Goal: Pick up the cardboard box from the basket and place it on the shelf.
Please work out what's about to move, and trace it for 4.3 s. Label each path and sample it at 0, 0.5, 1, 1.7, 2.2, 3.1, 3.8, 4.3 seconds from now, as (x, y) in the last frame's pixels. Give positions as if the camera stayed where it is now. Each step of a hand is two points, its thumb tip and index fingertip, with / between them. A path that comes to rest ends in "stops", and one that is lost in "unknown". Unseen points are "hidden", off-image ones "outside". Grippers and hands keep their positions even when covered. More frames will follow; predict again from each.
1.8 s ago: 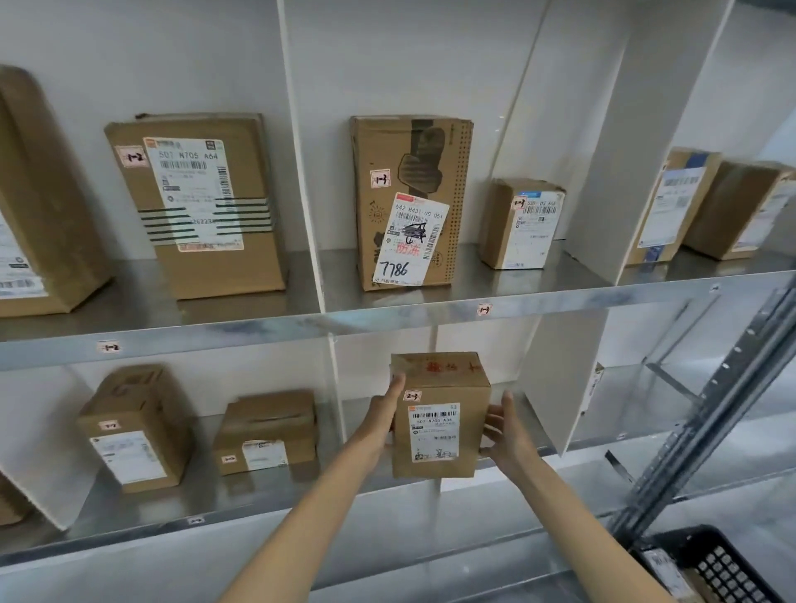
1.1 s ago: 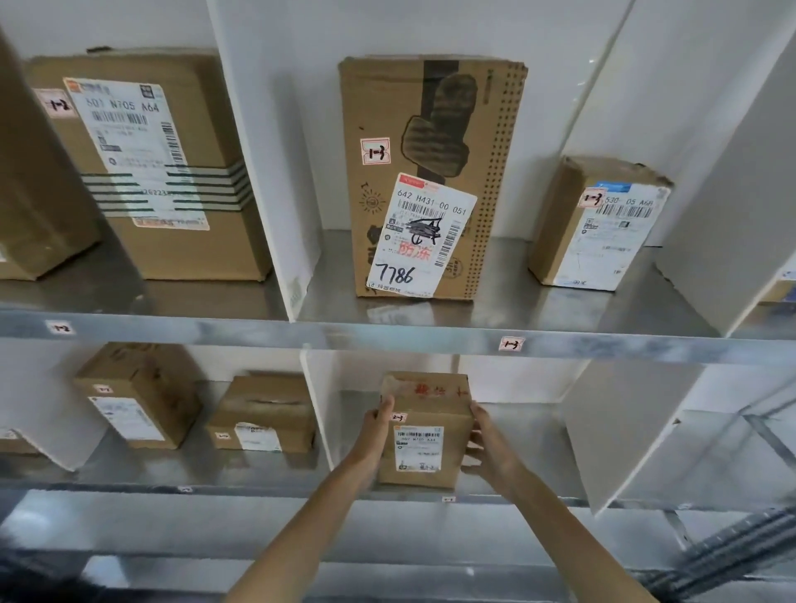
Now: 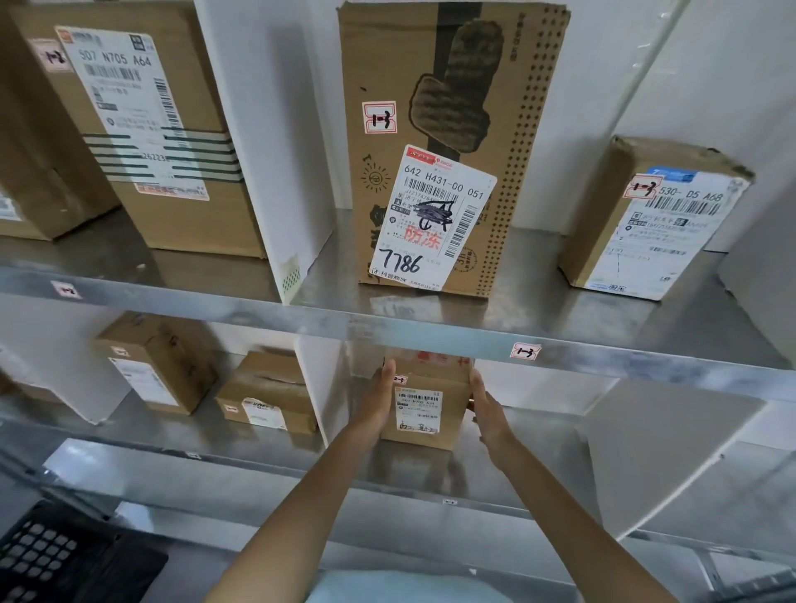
left hand: (389, 361)/(400, 366) (401, 413)/(402, 392) (211, 573)/(247, 559) unknown
right hand: (474, 363)/(454, 383) (482, 430)/(473, 427) (306, 547)/(283, 570) unknown

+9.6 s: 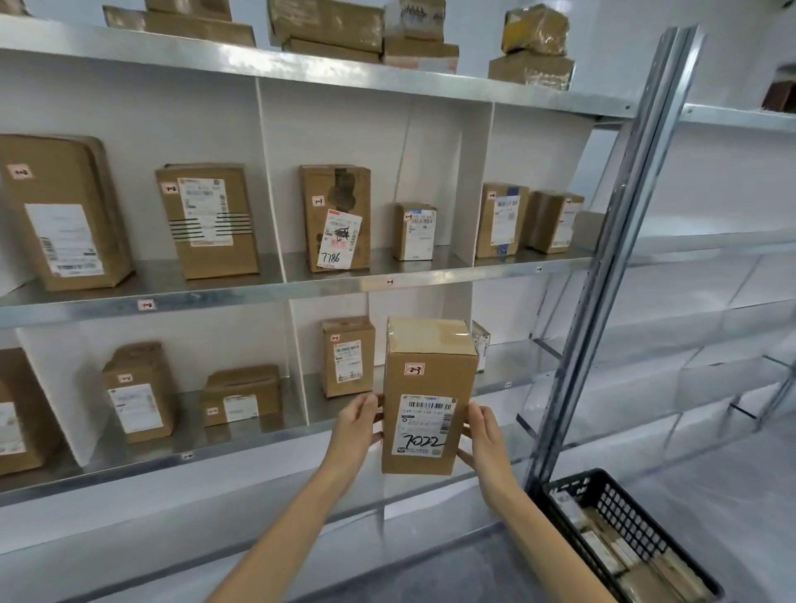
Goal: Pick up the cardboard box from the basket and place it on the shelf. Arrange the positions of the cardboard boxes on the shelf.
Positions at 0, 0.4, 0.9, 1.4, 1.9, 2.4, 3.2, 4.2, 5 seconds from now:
cardboard box marked 7022: (427, 397) (432, 370) (429, 347) (421, 352) (417, 348) stops
left hand: (376, 393)/(390, 394) (398, 354)/(404, 358) (403, 332)/(414, 343) (404, 344)/(414, 350) (398, 337)/(410, 349) (390, 350)/(390, 368) (235, 404)/(259, 397) outside outside
right hand: (469, 401)/(456, 411) (466, 367)/(456, 375) (453, 352)/(446, 353) (445, 349)/(436, 357) (437, 347)/(435, 348) (440, 355)/(440, 356) (300, 384)/(288, 401) outside outside

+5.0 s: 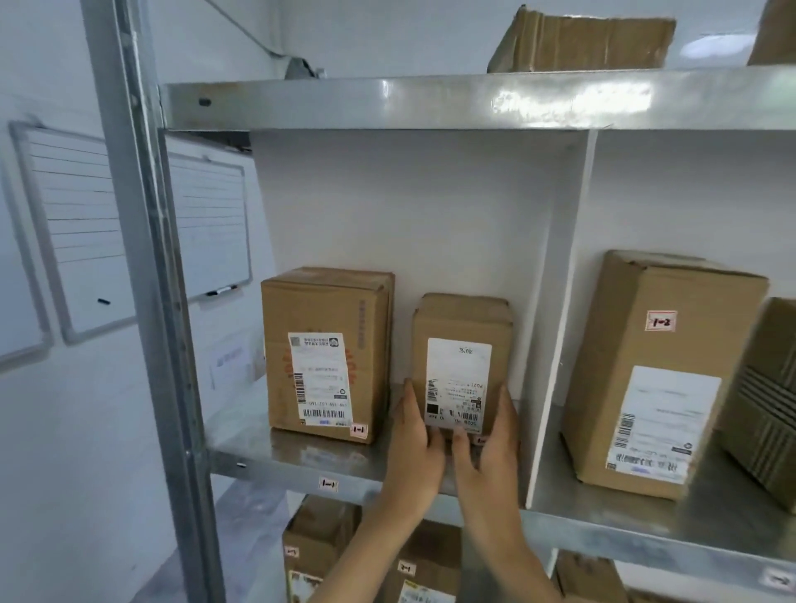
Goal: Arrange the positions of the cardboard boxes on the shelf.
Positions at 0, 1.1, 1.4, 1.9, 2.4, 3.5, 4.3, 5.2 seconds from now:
small cardboard box with large white label: (460, 367) (480, 381) (480, 381) (480, 381) (480, 381) hidden hidden hidden
tall cardboard box with white label: (659, 373) (659, 373) (659, 373) (653, 371) (638, 360) (596, 357) stops
left hand: (444, 422)/(414, 371) (624, 528)/(648, 499) (779, 576)/(772, 512) (663, 459)/(614, 398) (642, 454)/(602, 393) outside outside outside
right hand: (456, 426)/(498, 380) outside/(671, 539) outside (727, 449)/(706, 416) (711, 452)/(699, 413) outside outside outside

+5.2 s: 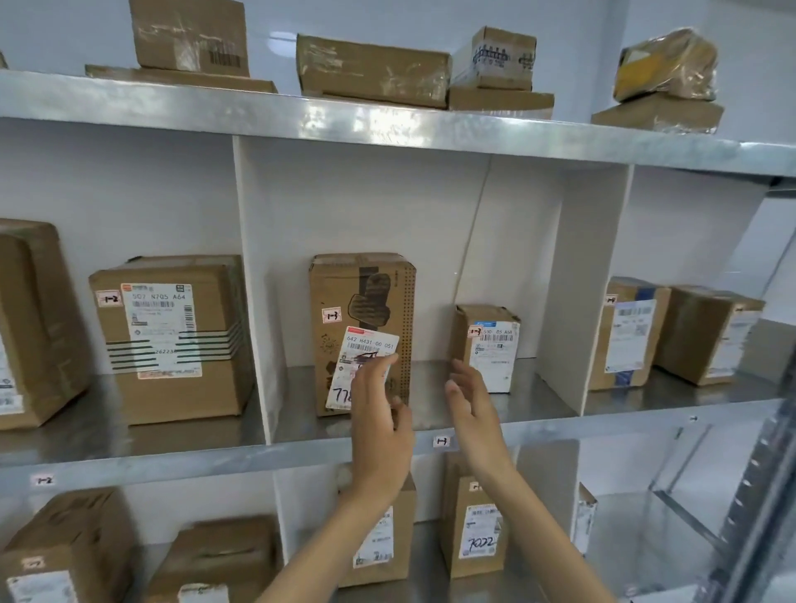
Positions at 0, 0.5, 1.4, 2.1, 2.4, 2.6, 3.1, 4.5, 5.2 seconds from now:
cardboard box with blue tape: (628, 334) (628, 334) (628, 334) (628, 334) (628, 334) (628, 334) (628, 334) (614, 328) (602, 325)
left hand: (397, 400)/(398, 353) (485, 387)/(456, 342) (484, 377)/(480, 341) (686, 394)/(694, 359) (732, 396)/(743, 363) (730, 382)/(735, 350) (716, 367)/(711, 328) (615, 370)/(603, 332) (673, 502)/(642, 483)
right hand: (448, 382)/(447, 360) (530, 379)/(532, 351) (524, 375)/(529, 342) (742, 374)/(726, 352) outside/(789, 351) outside/(794, 338) (749, 340)/(733, 332) (673, 356)/(680, 327) (689, 496)/(671, 478)

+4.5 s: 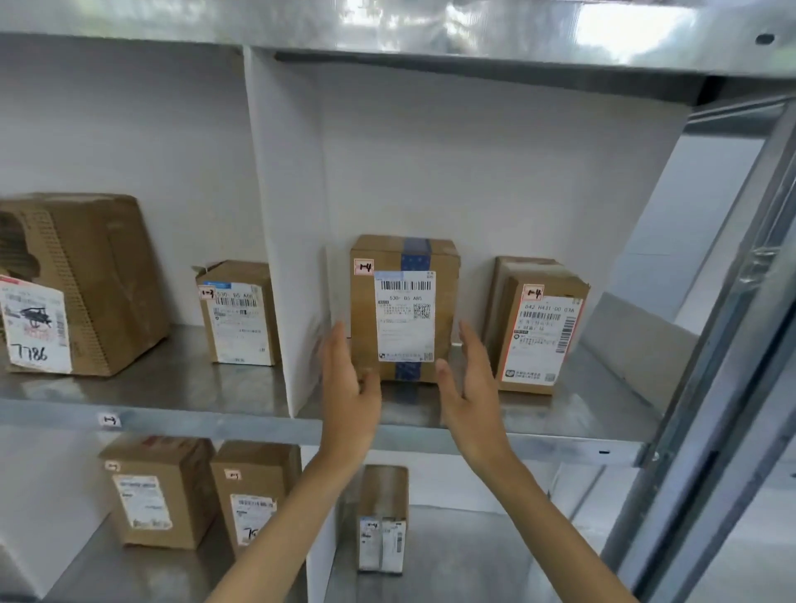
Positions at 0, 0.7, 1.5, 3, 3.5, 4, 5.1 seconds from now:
left hand: (367, 365)/(346, 312) (318, 555)/(322, 519) (89, 547)/(88, 513) outside outside outside outside
right hand: (439, 356)/(456, 316) (381, 550)/(363, 522) (173, 575)/(142, 559) outside outside/(2, 491) outside/(32, 486) outside

